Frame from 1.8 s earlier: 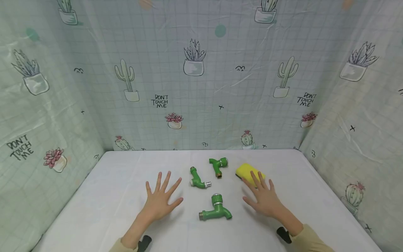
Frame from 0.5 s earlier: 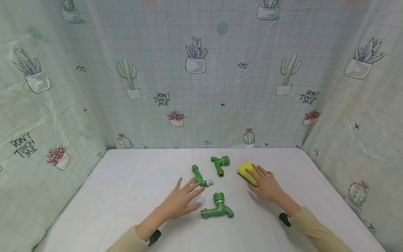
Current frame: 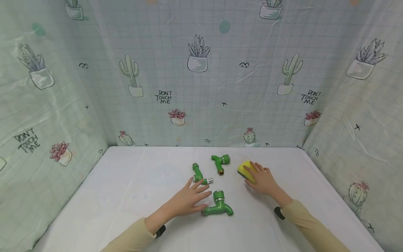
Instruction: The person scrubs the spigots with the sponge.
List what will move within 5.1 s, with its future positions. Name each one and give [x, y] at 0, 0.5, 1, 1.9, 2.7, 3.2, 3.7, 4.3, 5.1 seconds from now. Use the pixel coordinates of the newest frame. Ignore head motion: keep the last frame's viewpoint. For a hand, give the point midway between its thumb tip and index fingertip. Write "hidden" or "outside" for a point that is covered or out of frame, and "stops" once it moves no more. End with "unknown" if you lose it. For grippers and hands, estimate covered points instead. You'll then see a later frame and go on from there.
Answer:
green spigot with ribbed knob: [220, 206] [220, 206] [219, 206] [218, 203] [215, 188] [217, 180] [214, 177] [212, 183] [210, 182]
yellow sponge: [247, 170] [247, 169] [247, 169] [250, 172] [245, 173] [239, 172] [233, 175] [230, 176] [229, 176]
left hand: [208, 200] [211, 207] [210, 212] [207, 204] [205, 191] [205, 184] stops
right hand: [244, 174] [244, 173] [244, 173] [248, 175] [241, 177] [235, 178] [229, 180] [226, 181] [225, 183]

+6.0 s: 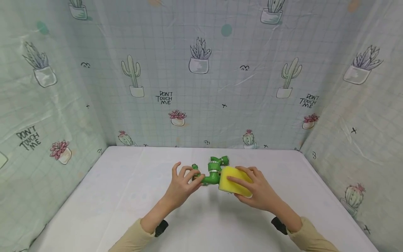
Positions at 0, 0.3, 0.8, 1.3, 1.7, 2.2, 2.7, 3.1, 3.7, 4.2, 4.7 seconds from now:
green spigot with ribbed knob: [214, 177] [211, 176] [213, 165] [212, 174] [210, 173] [213, 165] [212, 174] stops
yellow sponge: [235, 181] [230, 181] [221, 181] [232, 181] [228, 181] [223, 181] [237, 181] [240, 180] [239, 180] [235, 179] [231, 180]
right hand: [230, 187] [226, 187] [217, 188] [227, 188] [223, 188] [218, 189] [233, 187] [234, 185] [234, 186] [230, 185] [226, 187]

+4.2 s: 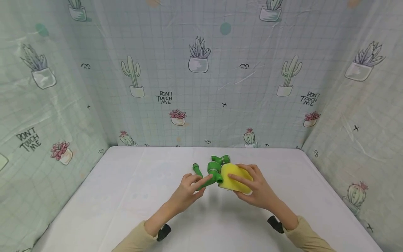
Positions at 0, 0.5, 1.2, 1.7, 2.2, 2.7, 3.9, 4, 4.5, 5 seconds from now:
yellow sponge: [236, 178] [231, 180] [228, 181] [226, 182] [227, 182] [232, 178] [235, 176] [234, 176] [232, 179] [231, 181]
right hand: [230, 185] [226, 186] [221, 188] [221, 189] [222, 190] [227, 186] [230, 181] [230, 182] [227, 186] [226, 188]

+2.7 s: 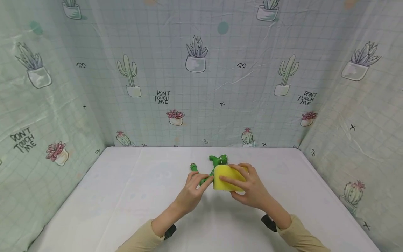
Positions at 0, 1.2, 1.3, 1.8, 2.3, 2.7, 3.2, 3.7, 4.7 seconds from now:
left hand: [208, 181] [204, 188] [204, 188] [206, 181] [210, 183] [210, 184] [208, 181] [205, 177] [206, 178]

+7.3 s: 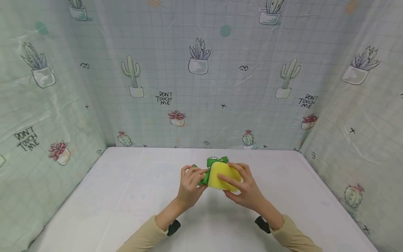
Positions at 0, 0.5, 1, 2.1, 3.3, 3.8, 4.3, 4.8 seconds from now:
yellow sponge: [224, 176] [233, 178] [224, 177] [226, 177] [230, 173] [233, 176] [226, 181] [231, 183]

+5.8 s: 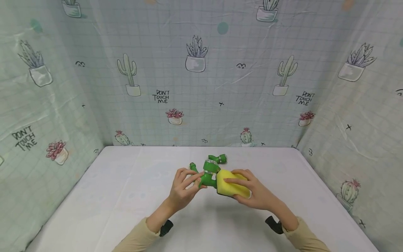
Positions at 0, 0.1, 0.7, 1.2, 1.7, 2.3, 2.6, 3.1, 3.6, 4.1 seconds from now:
green spigot with ribbed knob: [208, 178] [209, 178] [209, 178] [205, 177] [209, 177] [199, 172] [203, 170] stops
yellow sponge: [233, 183] [234, 183] [229, 179] [231, 178] [234, 174] [245, 171] [239, 175] [238, 174] [242, 169] [234, 175]
left hand: [202, 186] [202, 186] [204, 186] [201, 184] [204, 184] [196, 179] [199, 178] [205, 173] [205, 174] [207, 176]
right hand: [229, 190] [230, 190] [224, 183] [226, 185] [230, 181] [239, 176] [232, 180] [233, 180] [237, 176] [230, 183]

